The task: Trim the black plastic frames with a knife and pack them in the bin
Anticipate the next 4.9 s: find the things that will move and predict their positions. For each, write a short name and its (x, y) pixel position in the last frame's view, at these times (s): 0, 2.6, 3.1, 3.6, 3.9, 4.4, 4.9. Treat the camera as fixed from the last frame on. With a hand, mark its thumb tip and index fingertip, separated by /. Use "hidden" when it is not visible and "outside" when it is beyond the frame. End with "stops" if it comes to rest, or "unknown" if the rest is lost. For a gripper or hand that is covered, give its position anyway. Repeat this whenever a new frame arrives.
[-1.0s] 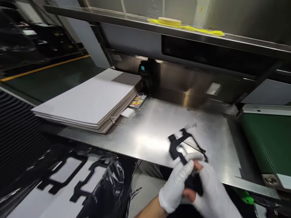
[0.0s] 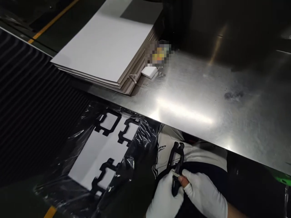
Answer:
black plastic frame: (176, 167) (178, 161) (177, 158) (166, 159) (165, 159) (169, 159) (170, 157)
white-handled trimming knife: (181, 178) (184, 165) (184, 164) (188, 166) (184, 166) (185, 169) (186, 169)
left hand: (182, 189)/(180, 181) (184, 176)/(182, 176) (185, 172)/(182, 174) (178, 173)/(175, 169) (176, 172)/(174, 170) (179, 171)/(176, 170) (180, 171)/(177, 169)
right hand: (178, 175)/(181, 185) (183, 167)/(183, 167) (181, 165)/(180, 169) (188, 169)/(187, 168) (183, 168)/(185, 172) (185, 168)/(185, 173) (185, 168)/(186, 173)

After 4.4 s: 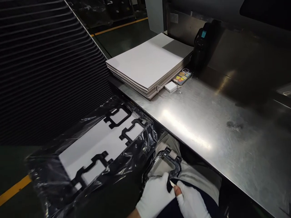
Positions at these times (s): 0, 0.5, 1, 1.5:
black plastic frame: (163, 170) (164, 169) (164, 169) (168, 139)
white-handled trimming knife: (176, 188) (176, 188) (179, 185) (212, 157)
left hand: (170, 186)/(167, 185) (171, 186)/(168, 184) (170, 180)/(167, 183) (171, 129)/(167, 148)
right hand: (176, 186)/(175, 192) (176, 185)/(176, 192) (179, 182)/(174, 188) (205, 156)/(201, 158)

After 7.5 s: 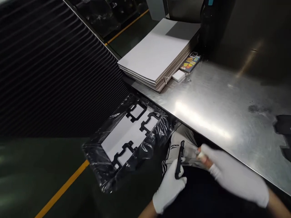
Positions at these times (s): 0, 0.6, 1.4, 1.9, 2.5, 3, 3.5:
black plastic frame: (180, 160) (188, 160) (182, 154) (174, 149) (176, 160) (175, 161) (181, 129)
white-handled trimming knife: (201, 155) (192, 174) (197, 156) (195, 161) (190, 177) (191, 176) (238, 148)
left hand: (185, 182)/(181, 176) (192, 175)/(192, 173) (182, 157)/(177, 156) (186, 159)/(183, 160) (184, 176)/(182, 175) (184, 175)/(181, 177) (178, 117)/(178, 138)
right hand: (201, 155)/(200, 161) (191, 172)/(185, 174) (197, 155)/(193, 156) (190, 164)/(188, 167) (191, 176)/(190, 184) (192, 174)/(190, 182) (232, 147)/(224, 150)

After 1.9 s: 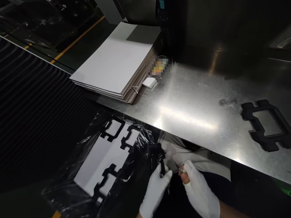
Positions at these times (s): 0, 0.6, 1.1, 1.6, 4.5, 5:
black plastic frame: (160, 162) (166, 171) (166, 173) (156, 145) (117, 154) (129, 152)
white-handled trimming knife: (182, 170) (182, 187) (183, 185) (217, 145) (191, 122) (191, 122)
left hand: (174, 169)/(172, 171) (177, 186)/(175, 185) (177, 184)/(174, 188) (150, 132)/(154, 157) unknown
right hand: (179, 174)/(177, 177) (183, 184)/(184, 192) (184, 182)/(184, 190) (213, 145)/(207, 149) (134, 136)/(135, 139) (147, 133)/(143, 138)

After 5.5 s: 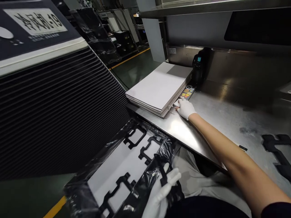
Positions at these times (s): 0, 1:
black plastic frame: (169, 179) (188, 183)
small white sponge pad: (177, 104) (193, 181)
left hand: (166, 186)/(168, 169) (189, 211)/(196, 188)
right hand: (177, 107)/(178, 102) (195, 187)/(189, 171)

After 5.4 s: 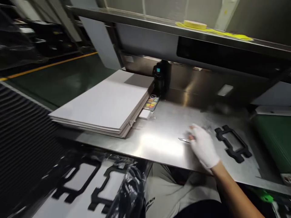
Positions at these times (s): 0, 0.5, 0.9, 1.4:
black plastic frame: (233, 143) (219, 165) (198, 188) (175, 213)
white-handled trimming knife: (189, 141) (189, 141) (185, 140) outside

